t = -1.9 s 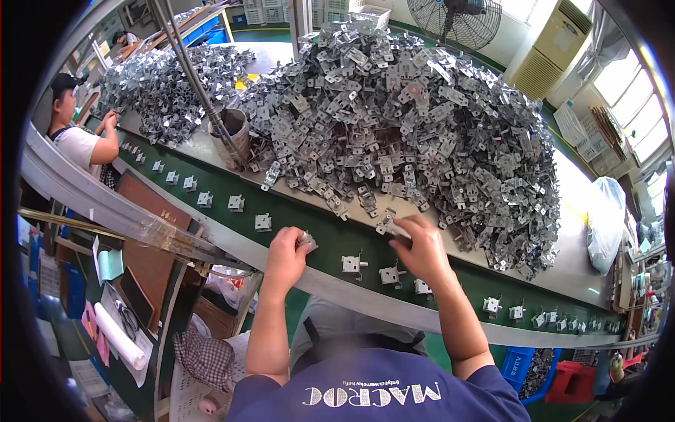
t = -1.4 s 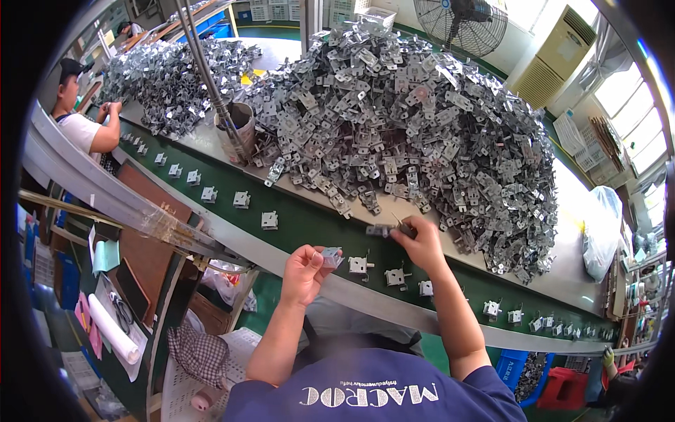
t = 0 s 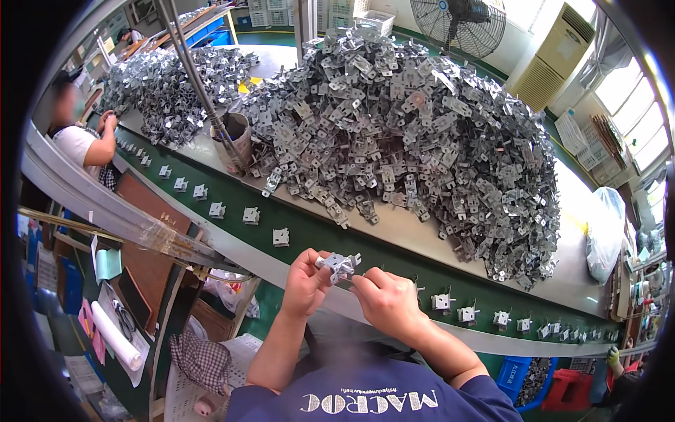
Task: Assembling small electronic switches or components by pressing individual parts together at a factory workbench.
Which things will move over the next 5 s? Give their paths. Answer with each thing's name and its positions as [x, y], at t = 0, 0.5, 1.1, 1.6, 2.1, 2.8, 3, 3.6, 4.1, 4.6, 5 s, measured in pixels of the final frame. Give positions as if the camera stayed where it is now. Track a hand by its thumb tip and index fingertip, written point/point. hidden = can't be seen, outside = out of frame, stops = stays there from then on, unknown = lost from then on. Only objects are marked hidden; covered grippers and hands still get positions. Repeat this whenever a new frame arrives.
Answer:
small dark-handled screwdriver: [353, 279] [359, 268] [376, 240] [388, 220] [387, 218] hidden hidden hidden hidden hidden [393, 212]
square metal switch body: [281, 237] [281, 237] [310, 252] [326, 259] [338, 263] [346, 267] [348, 269] [359, 275] [368, 283] [372, 286] [382, 294]
left hand: [325, 266]/[321, 265] [330, 265]/[323, 267] [296, 238]/[293, 232] [305, 253]/[301, 243] [313, 255]/[307, 245] [316, 260]/[308, 247] [317, 261]/[311, 248] [323, 266]/[318, 252] [328, 274]/[326, 260] [328, 272]/[323, 264] [332, 273]/[325, 269]
right hand: [359, 291]/[359, 284] [361, 283]/[362, 270] [367, 228]/[377, 217] [383, 224]/[390, 220] [378, 223]/[390, 220] [378, 221]/[387, 219] [377, 221]/[386, 219] [377, 220]/[386, 218] [376, 220]/[385, 218] [376, 221]/[387, 218] [386, 218]/[393, 213]

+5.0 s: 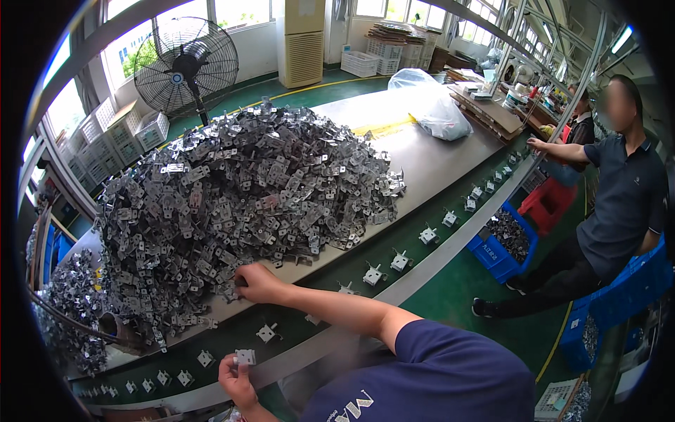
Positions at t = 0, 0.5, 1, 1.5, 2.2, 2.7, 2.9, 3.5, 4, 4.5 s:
small dark-handled screwdriver: [239, 282] [250, 288] [241, 330] [243, 331] [254, 326] [283, 325] [286, 325] [294, 326] [310, 320] [311, 317]
square metal switch body: [245, 358] [237, 359] [237, 361] [237, 360] [241, 351] [252, 324] [255, 323] [260, 325] [274, 321] [277, 315]
flat metal bracket: [227, 290] [243, 304] [239, 351] [241, 352] [251, 343] [275, 344] [278, 344] [285, 344] [299, 337] [300, 335]
left hand: [243, 362]/[240, 362] [234, 368]/[232, 369] [238, 366]/[235, 366] [233, 370]/[233, 365] [228, 355]/[228, 344] [238, 326]/[253, 319] [239, 327]/[254, 319] [243, 328]/[254, 319] [257, 329]/[269, 320] [261, 322]/[271, 315]
right hand: [239, 291]/[241, 282] [245, 299]/[247, 288] [242, 342]/[239, 331] [244, 343]/[243, 334] [256, 339]/[254, 328] [282, 338]/[282, 328] [283, 337]/[285, 327] [292, 338]/[292, 326] [307, 332]/[305, 321] [308, 329]/[305, 318]

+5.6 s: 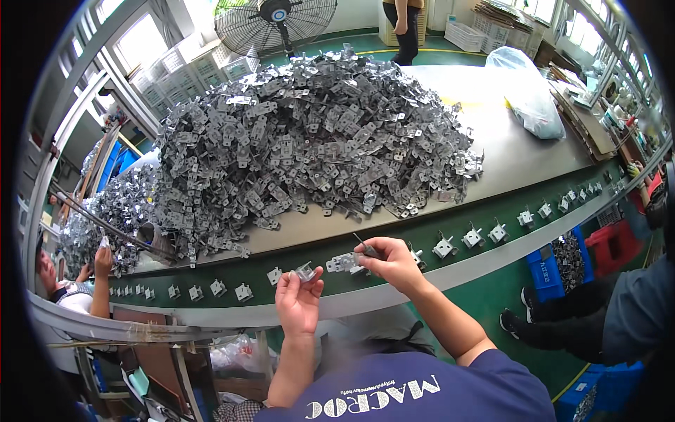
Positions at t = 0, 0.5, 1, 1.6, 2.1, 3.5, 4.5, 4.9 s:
small dark-handled screwdriver: [370, 251] [359, 254] [323, 269] [333, 239] [333, 236] [325, 233] [344, 250] [389, 240]
square metal switch body: [305, 273] [337, 277] [352, 281] [371, 285] stops
flat metal bracket: [342, 263] [332, 263] [307, 283] [311, 255] [311, 252] [301, 248] [335, 260] [376, 247]
left hand: [292, 275]/[296, 274] [324, 290]/[318, 284] [297, 293]/[295, 284] [268, 262]/[265, 258] [259, 241]/[253, 237] [230, 247]/[228, 246] [352, 249]/[341, 226] [479, 243]/[473, 210]
right hand: [360, 260]/[357, 253] [350, 265]/[349, 255] [314, 283]/[316, 272] [320, 249]/[324, 243] [320, 243]/[325, 235] [312, 238]/[317, 231] [335, 254]/[342, 246] [391, 243]/[391, 237]

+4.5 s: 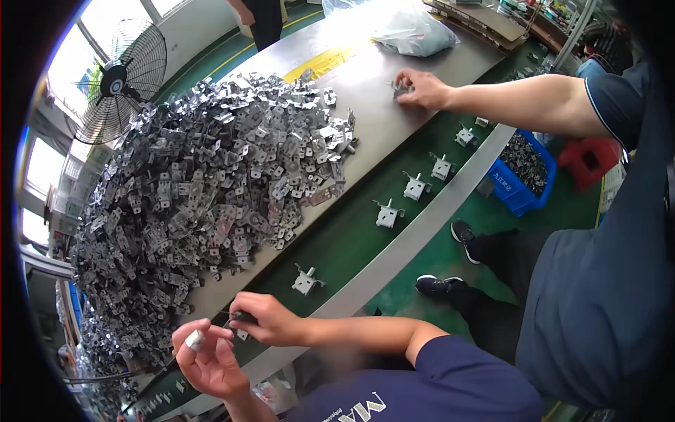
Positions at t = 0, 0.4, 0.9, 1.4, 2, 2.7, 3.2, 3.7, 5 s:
small dark-handled screwdriver: [242, 316] [277, 286] [277, 285] [281, 291] [366, 204] [382, 218] [362, 238] [361, 241] [267, 309]
square metal switch body: [304, 283] [304, 283] [304, 283] [304, 283] [304, 283] [233, 338] [190, 370] [200, 410] [175, 421]
flat metal bracket: [238, 331] [265, 303] [266, 302] [265, 309] [330, 208] [348, 216] [347, 250] [357, 265] [291, 322]
metal switch with bracket: [387, 216] [387, 216] [395, 212] [402, 223] [404, 216] stops
left hand: [219, 342]/[194, 330] [385, 235]/[362, 199] [385, 224]/[386, 195] [393, 232]/[395, 203] [178, 344]/[157, 339] [354, 271]/[345, 240] [194, 374]/[180, 369] [207, 406]/[197, 408] [274, 337]/[233, 314]
right hand: [236, 325]/[238, 315] [280, 290]/[279, 281] [272, 293]/[275, 284] [274, 297]/[276, 290] [348, 199]/[353, 206] [368, 210]/[370, 215] [356, 231]/[360, 233] [351, 244]/[351, 244] [279, 321]/[256, 304]

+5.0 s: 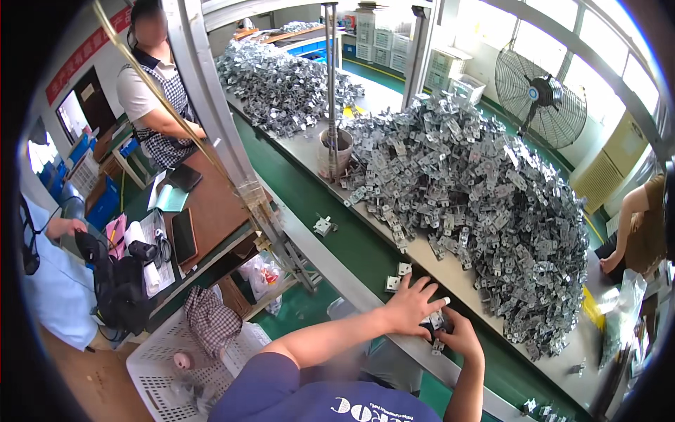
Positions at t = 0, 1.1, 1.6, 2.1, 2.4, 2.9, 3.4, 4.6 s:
small dark-handled screwdriver: [446, 323] [474, 339] [449, 324] [425, 314] [430, 313] [434, 314] [437, 315] [422, 312]
flat metal bracket: [438, 345] [461, 355] [436, 343] [413, 333] [416, 331] [418, 331] [420, 331] [408, 327]
bunch of square metal switch bodies: [435, 320] [396, 272] [363, 243] [384, 266] [384, 254] [371, 243] [395, 257] [224, 211]
left hand: [428, 336]/[446, 298] [401, 282]/[397, 262] [367, 236]/[366, 233] [386, 276]/[386, 253] [388, 264]/[384, 242] [382, 252]/[371, 232] [393, 267]/[396, 244] [229, 219]/[215, 200]
right hand: [439, 336]/[444, 310] [463, 345]/[468, 336] [437, 332]/[442, 322] [412, 321]/[419, 311] [417, 320]/[422, 311] unknown

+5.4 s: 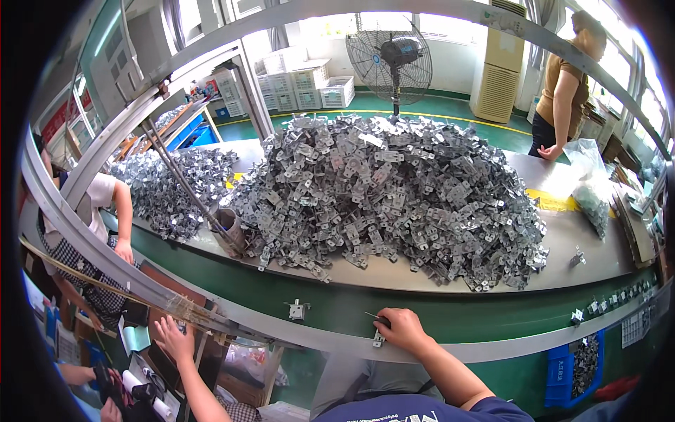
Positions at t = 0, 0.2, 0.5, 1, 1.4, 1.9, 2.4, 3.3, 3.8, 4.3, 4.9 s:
small dark-handled screwdriver: [382, 321] [381, 319] [381, 320] [390, 303] [416, 293] [455, 307] [444, 311] [409, 305] [422, 298] [469, 374] hidden
square metal switch body: [297, 311] [297, 311] [297, 311] [297, 311] [297, 311] [325, 303] [351, 305] [385, 292] [393, 295] [393, 298] hidden
flat metal bracket: [378, 339] [379, 337] [376, 337] [376, 319] [402, 313] [445, 332] hidden hidden hidden hidden hidden
left hand: [184, 326]/[167, 318] [183, 326]/[171, 320] [182, 326]/[172, 324] [159, 334]/[152, 329] [262, 313]/[251, 293] [337, 299]/[327, 300] [368, 317]/[361, 303] [390, 311]/[391, 294] [398, 315]/[401, 293] [395, 319]/[405, 293] [413, 332]/[417, 310]
right hand: [377, 324]/[381, 319] [377, 324]/[381, 319] [377, 323]/[382, 319] [378, 308]/[383, 304] [404, 293]/[403, 296] [444, 307]/[444, 308] [432, 315]/[436, 312] [398, 311]/[404, 308] [413, 298]/[418, 299] [456, 380]/[459, 375] unknown

